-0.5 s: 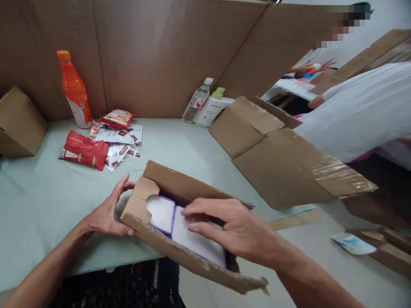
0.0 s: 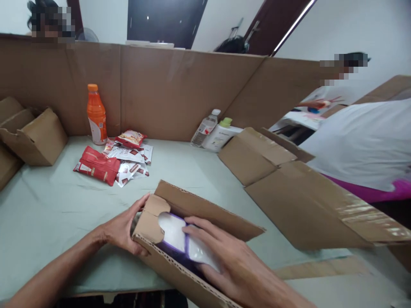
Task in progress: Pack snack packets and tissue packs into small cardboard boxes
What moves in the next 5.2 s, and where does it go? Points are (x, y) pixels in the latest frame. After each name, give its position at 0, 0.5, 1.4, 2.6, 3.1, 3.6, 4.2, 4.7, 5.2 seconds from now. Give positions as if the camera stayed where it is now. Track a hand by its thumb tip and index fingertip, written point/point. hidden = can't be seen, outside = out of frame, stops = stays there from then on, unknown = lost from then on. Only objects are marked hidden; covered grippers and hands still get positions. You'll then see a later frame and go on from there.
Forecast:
small cardboard box with torn flaps: (189, 248) (125, 248) (129, 250) outside hidden hidden (9, 177) stops
small cardboard box with notched flap: (315, 210) (315, 210) (315, 210) (315, 210) (315, 210) (304, 197) (239, 236) (156, 255) (160, 255)
purple tissue pack: (202, 250) (169, 208) (130, 159) stops
purple tissue pack: (172, 231) (108, 240) (112, 243) (165, 171) stops
flat orange and beige snack pouch: hidden hidden hidden hidden hidden hidden hidden (146, 274) (155, 270)
left hand: (147, 263)/(149, 192) (78, 275)/(79, 209) (97, 267)/(90, 208) outside unknown

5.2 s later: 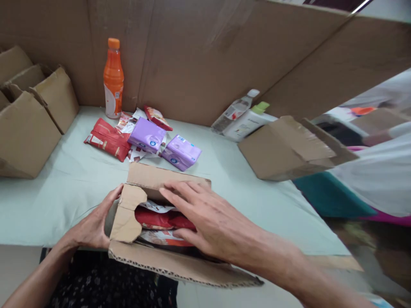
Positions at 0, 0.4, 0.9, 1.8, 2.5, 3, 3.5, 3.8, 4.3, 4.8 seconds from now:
small cardboard box with notched flap: (167, 227) (174, 231) (170, 228) (171, 223) (163, 226) (143, 220) (34, 143) (55, 107) (70, 111) (74, 102)
red and cream snack bag with white packet: (157, 218) (149, 218) (187, 198) (175, 132) stops
flat orange and beige snack pouch: (164, 239) (159, 238) (161, 235) (167, 233) (168, 220) (208, 174) (177, 192) stops
left hand: (127, 249)/(121, 183) (129, 248)/(122, 181) (123, 246)/(120, 185) (124, 248)/(122, 186) (124, 247)/(120, 183) (102, 254)/(99, 189) (40, 181)/outside (65, 135)/(6, 111) (79, 118)/(57, 109) (98, 138)/(93, 135)
right hand: (177, 225)/(158, 196) (163, 216)/(154, 212) (220, 197)/(206, 203) (210, 146)/(202, 145) (182, 214)/(180, 225) (208, 177)/(204, 179) (190, 174)/(187, 167) (187, 192)/(183, 187) (191, 194)/(188, 188) (188, 193)/(188, 187)

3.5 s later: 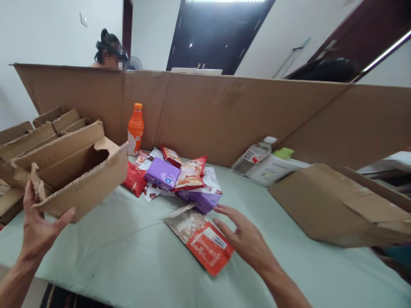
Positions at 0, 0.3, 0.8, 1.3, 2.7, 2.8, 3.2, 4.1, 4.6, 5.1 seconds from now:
small cardboard box with notched flap: (74, 171) (93, 144) (102, 145) (107, 140) stops
cardboard box with long taped flaps: (334, 207) (334, 207) (334, 207) (334, 207) (376, 193) (380, 194) outside outside outside outside
flat orange and beige snack pouch: (200, 240) (197, 239) (200, 237) (200, 237) (207, 223) stops
left hand: (74, 204)/(32, 176) (97, 167)/(65, 148) (108, 152)/(94, 145) (121, 170)/(117, 167) unknown
right hand: (214, 220)/(210, 212) (213, 243)/(208, 235) (218, 246)/(214, 238) (214, 244)/(214, 236) (392, 198)/(399, 195) (386, 200)/(388, 199) outside outside outside outside

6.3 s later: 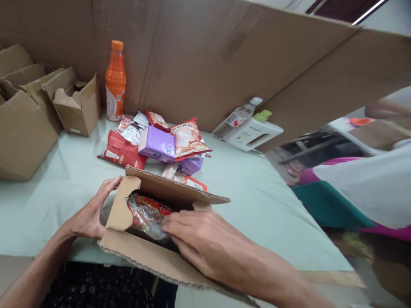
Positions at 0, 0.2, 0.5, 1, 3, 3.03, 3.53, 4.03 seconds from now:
cardboard box with long taped flaps: (164, 227) (165, 223) (162, 224) (170, 218) (132, 208) (131, 209) (112, 186) (103, 183)
large clear snack bag with red trim: (151, 216) (153, 214) (149, 212) (276, 118) (162, 122) stops
left hand: (121, 239)/(122, 178) (123, 237)/(124, 177) (128, 235)/(125, 178) (128, 236)/(125, 179) (98, 235)/(99, 210) (96, 235)/(98, 207) (84, 217)/(79, 186) (75, 212)/(72, 200)
right hand: (178, 234)/(169, 239) (178, 222)/(171, 231) (173, 221)/(160, 229) (291, 148)/(259, 154) unknown

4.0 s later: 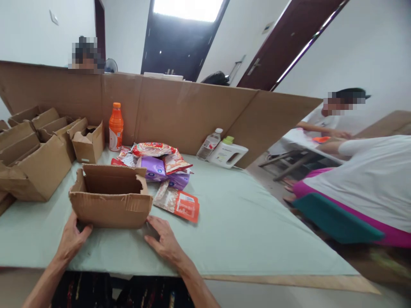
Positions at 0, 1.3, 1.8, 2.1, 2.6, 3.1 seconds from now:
cardboard box with long taped flaps: (112, 198) (95, 197) (96, 197) (99, 197) (124, 215) (134, 211)
dark red snack packet: (118, 163) (118, 163) (128, 160) (127, 162) (134, 178) (134, 178)
left hand: (90, 222)/(87, 214) (82, 219)/(72, 215) (84, 218)/(73, 210) (84, 218)/(76, 212) (91, 227)/(89, 223) (101, 228)/(99, 217)
right hand: (147, 238)/(141, 218) (136, 185)/(132, 172) (135, 191)/(131, 176) (138, 187)/(133, 178) (152, 205)/(149, 206) unknown

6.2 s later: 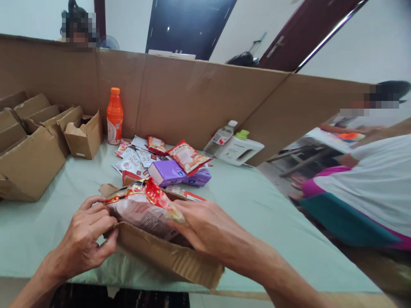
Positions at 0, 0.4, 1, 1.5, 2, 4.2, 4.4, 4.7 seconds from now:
cardboard box with long taped flaps: (164, 240) (164, 241) (168, 246) (171, 237) (172, 236) (173, 240) stops
large clear snack bag with red trim: (146, 212) (150, 214) (160, 219) (143, 221) (141, 219) (155, 237) (154, 235) (159, 226)
left hand: (114, 222)/(117, 234) (117, 223)/(118, 236) (121, 226)/(122, 239) (123, 220)/(126, 231) (121, 219)/(126, 226) (116, 244)/(138, 208) (119, 248)/(140, 210) (126, 218)/(131, 192)
right hand: (175, 219)/(167, 220) (189, 220)/(183, 233) (195, 228)/(184, 235) (168, 237)/(164, 245) (161, 238)/(146, 242) (171, 301)/(155, 286) (172, 278)/(155, 262) (176, 249)/(161, 235)

